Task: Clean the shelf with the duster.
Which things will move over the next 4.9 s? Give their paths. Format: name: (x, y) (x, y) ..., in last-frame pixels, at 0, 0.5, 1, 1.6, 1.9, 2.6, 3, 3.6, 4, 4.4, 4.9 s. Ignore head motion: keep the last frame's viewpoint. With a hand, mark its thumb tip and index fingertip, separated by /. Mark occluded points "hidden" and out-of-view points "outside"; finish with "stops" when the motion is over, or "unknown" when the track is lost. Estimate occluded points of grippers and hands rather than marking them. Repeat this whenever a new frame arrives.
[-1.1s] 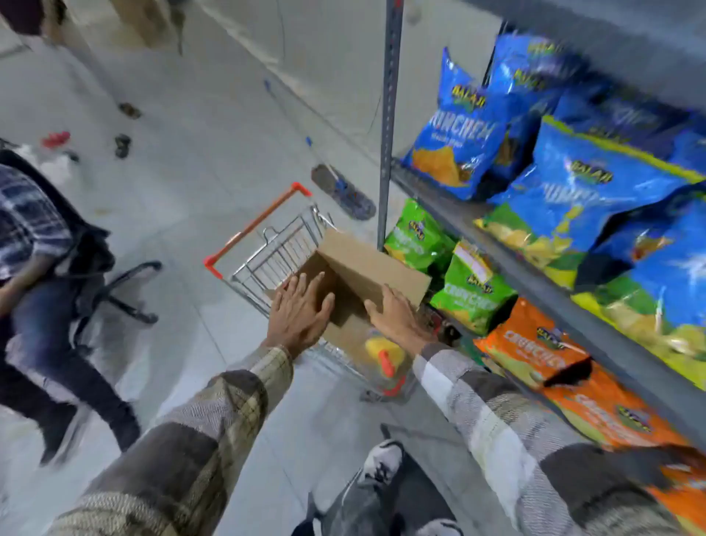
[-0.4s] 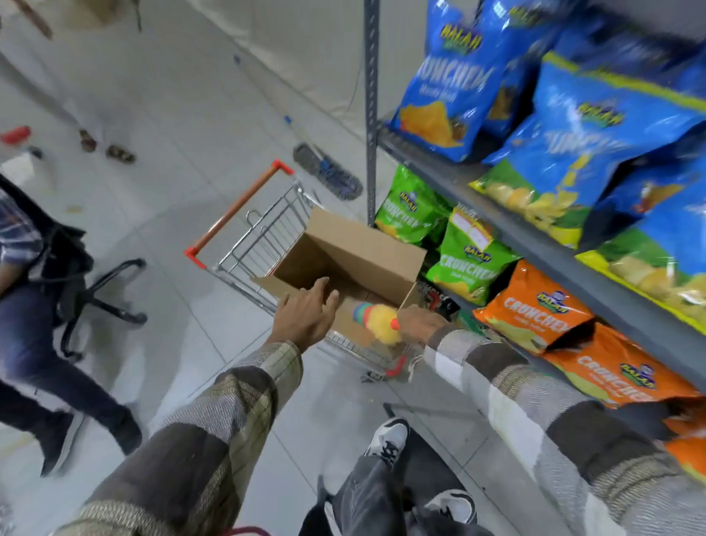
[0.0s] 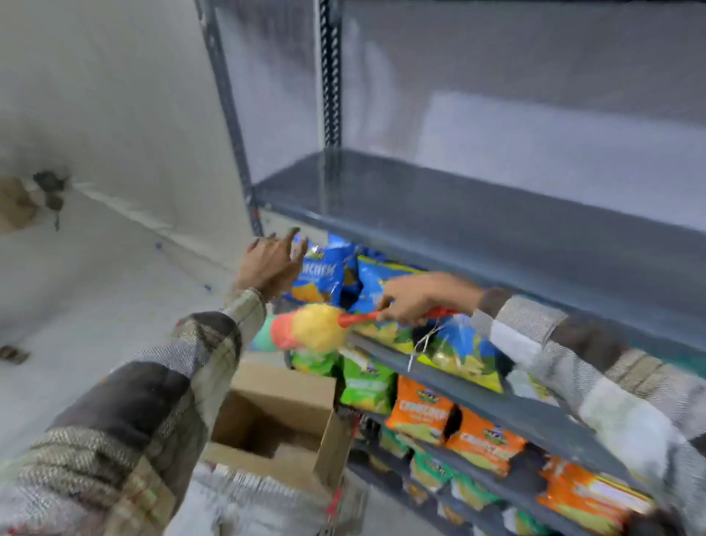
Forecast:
rainbow duster with red handle: (318, 327) (649, 180) outside outside (525, 235) (498, 235) (391, 201) (392, 218) (411, 192) (452, 141) (491, 196)
left hand: (309, 232)/(299, 226) (520, 89)/(508, 68) (610, 233)/(610, 203) (554, 237)/(561, 209) (485, 215)/(485, 190) (384, 192)/(386, 171) (356, 186)/(354, 161) (353, 183)/(349, 155) (382, 189)/(388, 162) stops
right hand: (377, 317)/(395, 323) outside outside (676, 396)/(675, 350) (527, 322)/(515, 290) (484, 319)/(496, 279) (417, 256)/(403, 235) (475, 240)/(459, 237) (487, 216)/(474, 219) (535, 170)/(519, 165) (580, 205)/(578, 222)

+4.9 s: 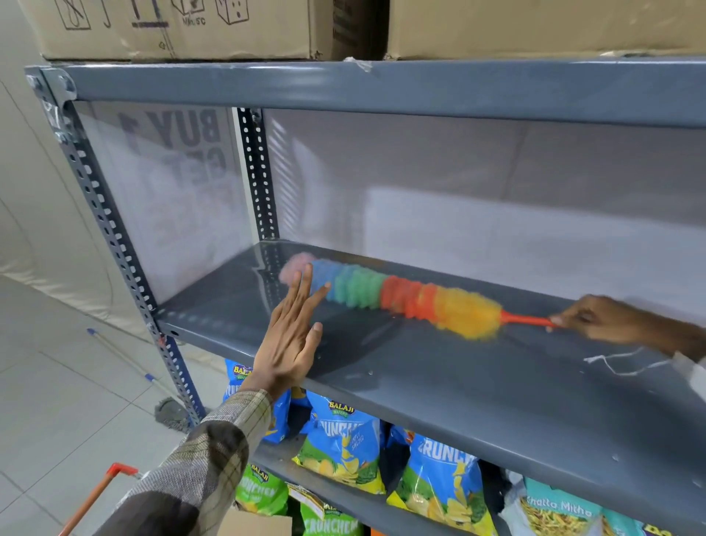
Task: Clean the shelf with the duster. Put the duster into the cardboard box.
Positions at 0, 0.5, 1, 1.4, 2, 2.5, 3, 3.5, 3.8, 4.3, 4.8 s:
rainbow duster with red handle: (447, 308) (439, 260) (445, 284) (456, 317) (329, 287) (389, 282) (322, 282) (221, 459) (219, 520) outside outside
left hand: (318, 321)/(324, 282) (319, 320)/(326, 284) (317, 319)/(325, 284) (316, 319)/(326, 284) (314, 315)/(322, 281) (313, 315)/(321, 284) (255, 322)/(259, 285) (161, 501)/(151, 462) outside outside outside
right hand: (549, 317)/(550, 335) (543, 281)/(528, 284) (553, 324)/(536, 327) (547, 396)/(541, 409) (418, 336)/(409, 352) (462, 309)/(468, 322) (419, 379)/(400, 399) outside outside outside outside

